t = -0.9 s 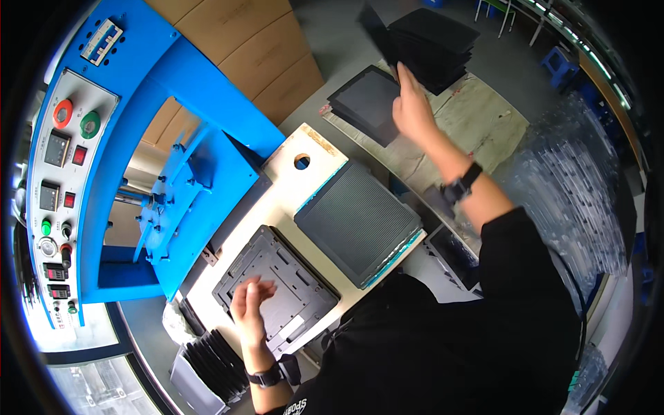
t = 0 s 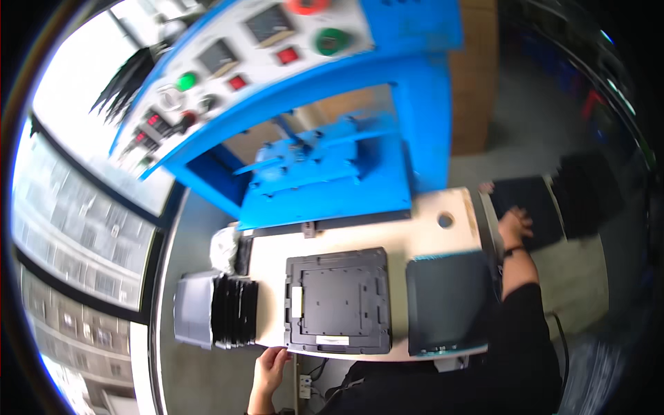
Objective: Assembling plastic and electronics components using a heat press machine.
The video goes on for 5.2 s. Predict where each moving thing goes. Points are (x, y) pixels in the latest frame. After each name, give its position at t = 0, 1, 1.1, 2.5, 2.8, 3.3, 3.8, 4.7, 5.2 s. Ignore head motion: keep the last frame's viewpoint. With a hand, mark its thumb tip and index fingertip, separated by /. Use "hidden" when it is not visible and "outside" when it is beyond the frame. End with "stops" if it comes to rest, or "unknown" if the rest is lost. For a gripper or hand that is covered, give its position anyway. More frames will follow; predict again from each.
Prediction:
flat black plastic panel: (524, 207) (518, 233) (518, 233) hidden hidden hidden hidden hidden hidden
left hand: (284, 351)/(288, 351) (370, 318)/(375, 297) (362, 312)/(366, 290) outside outside outside outside outside outside
right hand: (510, 218)/(516, 211) outside outside outside outside outside outside outside outside

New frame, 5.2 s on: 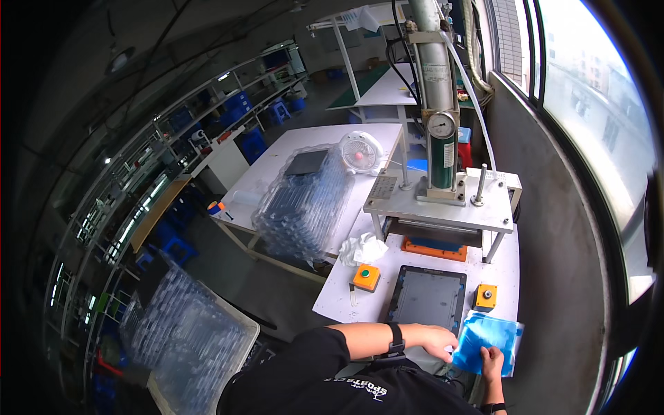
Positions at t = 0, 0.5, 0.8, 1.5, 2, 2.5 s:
blue film sheet: (488, 343) (490, 340) (491, 340) (514, 288) (441, 292) (366, 290)
left hand: (449, 360)/(453, 349) (463, 372)/(464, 364) (456, 373)/(467, 361) (484, 334)/(484, 340) (398, 292)/(404, 306) (398, 309)/(397, 311)
right hand: (482, 350)/(486, 358) (483, 343)/(483, 356) (488, 338)/(483, 349) (515, 314)/(516, 302) (398, 307)/(396, 294) (396, 300)/(398, 302)

